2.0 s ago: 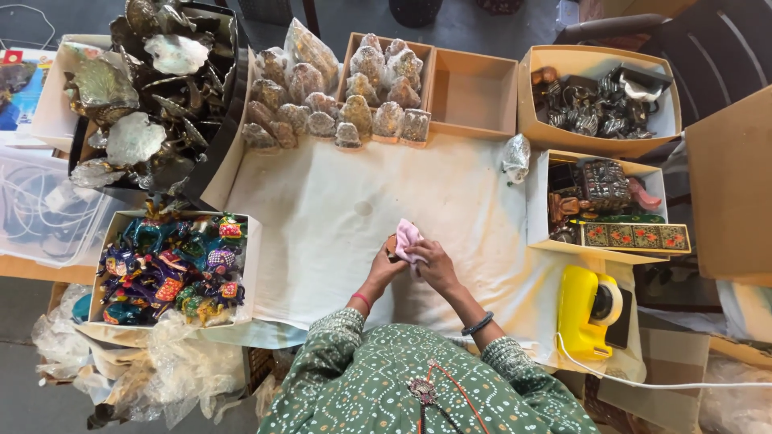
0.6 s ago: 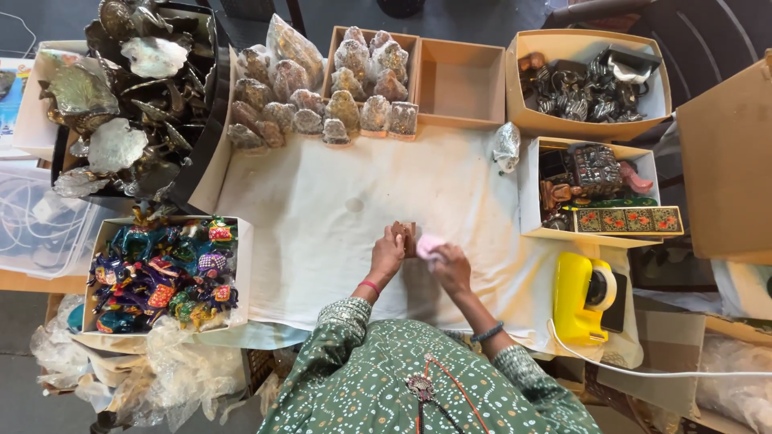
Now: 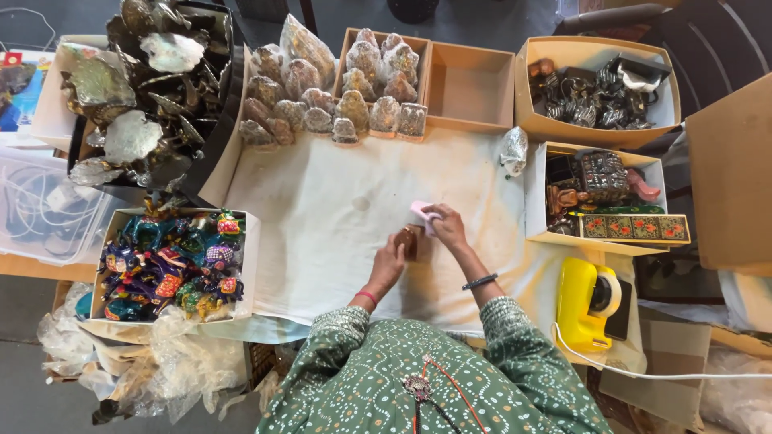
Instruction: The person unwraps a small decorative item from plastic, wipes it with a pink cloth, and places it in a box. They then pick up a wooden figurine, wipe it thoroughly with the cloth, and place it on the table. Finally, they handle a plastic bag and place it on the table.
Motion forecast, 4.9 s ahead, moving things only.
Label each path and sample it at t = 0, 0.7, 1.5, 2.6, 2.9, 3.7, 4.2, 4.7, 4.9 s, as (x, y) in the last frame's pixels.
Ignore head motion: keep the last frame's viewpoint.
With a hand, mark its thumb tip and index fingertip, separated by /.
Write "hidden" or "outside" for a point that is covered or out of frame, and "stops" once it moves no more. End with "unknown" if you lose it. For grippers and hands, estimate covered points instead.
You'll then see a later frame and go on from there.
pink cloth: (423, 212) (414, 232) (427, 244) (419, 226) (412, 242) (417, 226) (412, 222) (408, 225) (418, 235)
carved wooden figurine: (410, 241) (391, 239) (404, 238) (405, 227) (407, 224) (393, 229) stops
left hand: (403, 244)/(401, 235) (392, 237)/(387, 230) (401, 234)/(397, 230) (407, 220)/(403, 222) (401, 218)/(401, 216) (385, 212)/(395, 214) (387, 215)/(395, 217) (390, 218)/(399, 220) (392, 220)/(398, 221)
right hand: (436, 219)/(423, 208) (409, 253)/(409, 235) (428, 264)/(417, 251) (411, 245)/(404, 230) (409, 271)/(398, 259) (423, 240)/(415, 226) (402, 249)/(400, 227) (400, 260)/(393, 238) (413, 257)/(407, 248)

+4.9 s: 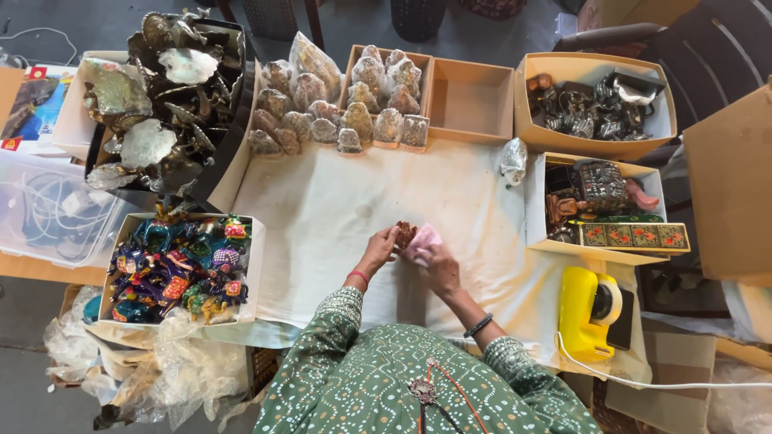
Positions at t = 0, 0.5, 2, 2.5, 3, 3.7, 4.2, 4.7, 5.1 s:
pink cloth: (423, 241) (411, 221) (434, 241) (452, 239) (441, 233) (451, 266) (425, 256) (451, 245) (439, 258)
carved wooden figurine: (403, 235) (407, 243) (424, 244) (419, 243) (418, 242) (416, 242) (413, 239) (435, 238) (437, 237)
left hand: (398, 226)/(404, 228) (407, 233)/(409, 232) (427, 236)/(425, 232) (415, 221)/(417, 230) (418, 225)/(417, 230) (410, 220)/(414, 226) (402, 221)/(409, 225) (431, 220)/(428, 224) (438, 224)/(433, 226)
right hand: (419, 263)/(413, 253) (412, 235)/(409, 221) (426, 270)/(416, 256) (455, 250)/(449, 234) (428, 256)/(424, 242) (456, 266)/(453, 259) (415, 277)/(413, 260) (435, 268)/(429, 253) (431, 279)/(429, 272)

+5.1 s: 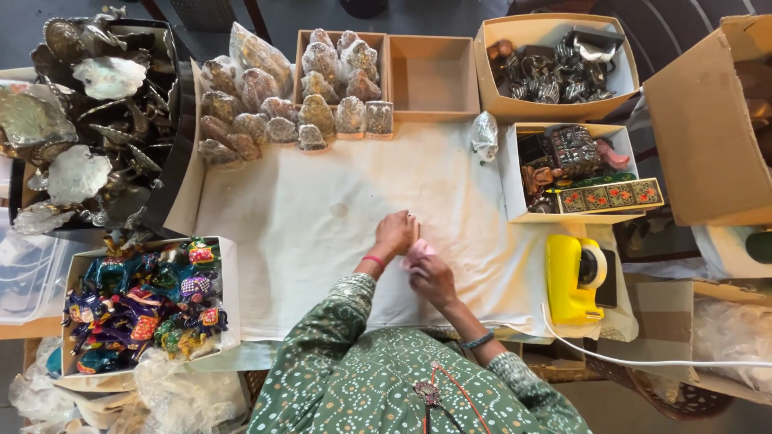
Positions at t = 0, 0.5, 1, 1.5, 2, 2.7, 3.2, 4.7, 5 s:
pink cloth: (419, 252) (407, 227) (411, 221) (405, 244) (398, 248) (392, 231) (383, 233) (415, 225) (393, 257)
carved wooden figurine: (414, 229) (393, 235) (392, 233) (392, 222) (391, 231) (381, 245) (382, 249) (374, 254) (379, 260)
left hand: (413, 216)/(408, 218) (393, 214)/(394, 217) (395, 217)/(393, 219) (388, 235)/(379, 220) (380, 243)/(375, 228) (395, 256)/(367, 233) (396, 259)/(367, 230) (364, 258)/(360, 252) (374, 258)/(376, 250)
right hand: (414, 274)/(411, 268) (391, 253)/(391, 238) (400, 237)/(403, 216) (399, 230)/(400, 226) (390, 247)/(399, 235) (387, 243)/(382, 230) (388, 238)/(379, 227) (419, 232)/(413, 221) (387, 249)/(379, 237)

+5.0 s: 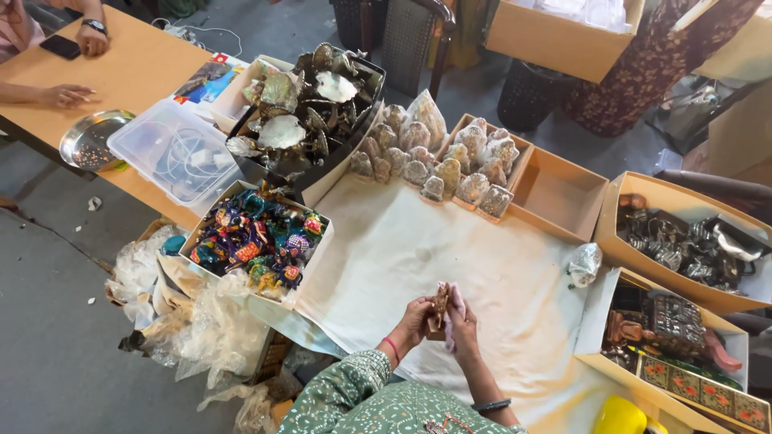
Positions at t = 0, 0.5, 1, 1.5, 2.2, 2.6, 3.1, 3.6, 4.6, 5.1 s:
pink cloth: (455, 311) (459, 327) (466, 323) (483, 284) (472, 292) (467, 291) (477, 289) (463, 289) (477, 313) (478, 313)
carved wooden figurine: (439, 310) (449, 307) (452, 301) (460, 292) (453, 295) (451, 298) (452, 274) (450, 276) (460, 307) (454, 285)
left hand: (436, 305)/(441, 299) (443, 299)/(446, 294) (446, 293)/(446, 280) (457, 289)/(458, 285) (449, 295)/(442, 277) (449, 296)/(442, 277) (441, 278)/(437, 266) (437, 282)/(429, 264) (452, 298)/(452, 281) (443, 287)/(441, 278)
right hand: (453, 301)/(452, 288) (457, 321)/(457, 312) (463, 332)/(459, 318) (475, 281)/(486, 268) (480, 308)/(477, 283) (477, 305)/(467, 285) (479, 291)/(480, 277) (466, 305)/(463, 285) (477, 302)/(471, 298) (475, 314)/(477, 305)

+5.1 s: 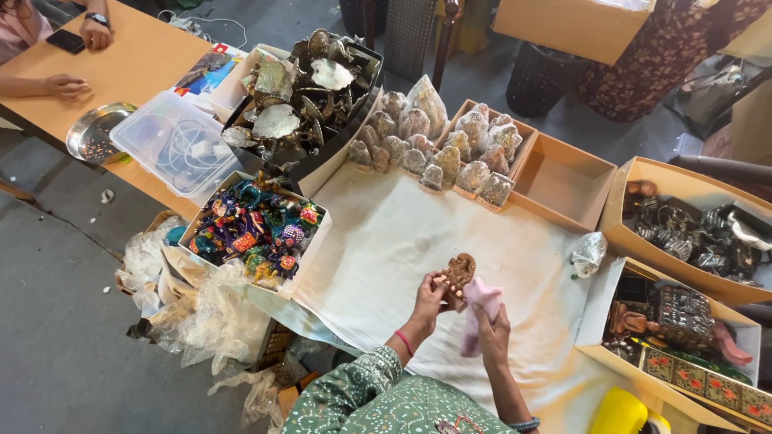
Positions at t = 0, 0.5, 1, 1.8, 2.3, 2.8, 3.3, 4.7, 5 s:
pink cloth: (480, 307) (475, 305) (459, 298) (501, 311) (474, 313) (479, 306) (510, 297) (462, 304) (454, 326)
carved wooden figurine: (457, 280) (468, 288) (478, 284) (485, 299) (445, 301) (451, 318) (440, 293) (442, 304) (439, 300)
left hand: (446, 281)/(444, 272) (456, 297)/(452, 279) (462, 299)/(457, 282) (467, 302)/(461, 285) (443, 284)/(451, 285) (463, 299)/(469, 309) (442, 278)/(450, 283) (447, 287)/(453, 295) (444, 283)/(451, 294)
right hand: (477, 308)/(479, 299) (460, 310)/(474, 303) (466, 308)/(468, 285) (480, 299)/(484, 287) (463, 319)/(466, 301) (465, 304)/(466, 306) (506, 291)/(506, 296) (474, 318)/(470, 292) (460, 347)/(449, 323)

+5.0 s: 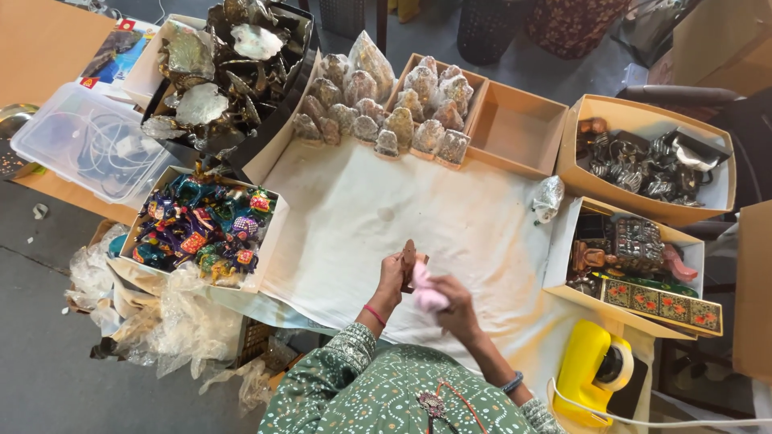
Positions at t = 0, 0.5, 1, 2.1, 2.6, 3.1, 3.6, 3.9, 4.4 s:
pink cloth: (427, 291) (443, 277) (435, 281) (494, 303) stops
carved wooden figurine: (409, 266) (412, 263) (411, 259) (418, 264) (421, 265) (419, 268) (429, 274) stops
left hand: (412, 249)/(421, 258) (406, 246)/(418, 246) (413, 247)/(420, 247) (415, 246)/(424, 249) (418, 250)/(426, 250) (418, 252)/(425, 254) (437, 266)/(438, 268) (435, 269)/(435, 270) (431, 262)/(433, 265)
right hand: (435, 311)/(421, 290) (447, 289)/(437, 266) (442, 289)/(435, 264) (437, 271)/(441, 269) (451, 283)/(449, 286) (498, 333)/(491, 331) (535, 422)/(530, 424) (516, 417)/(521, 416) (542, 422)/(532, 421)

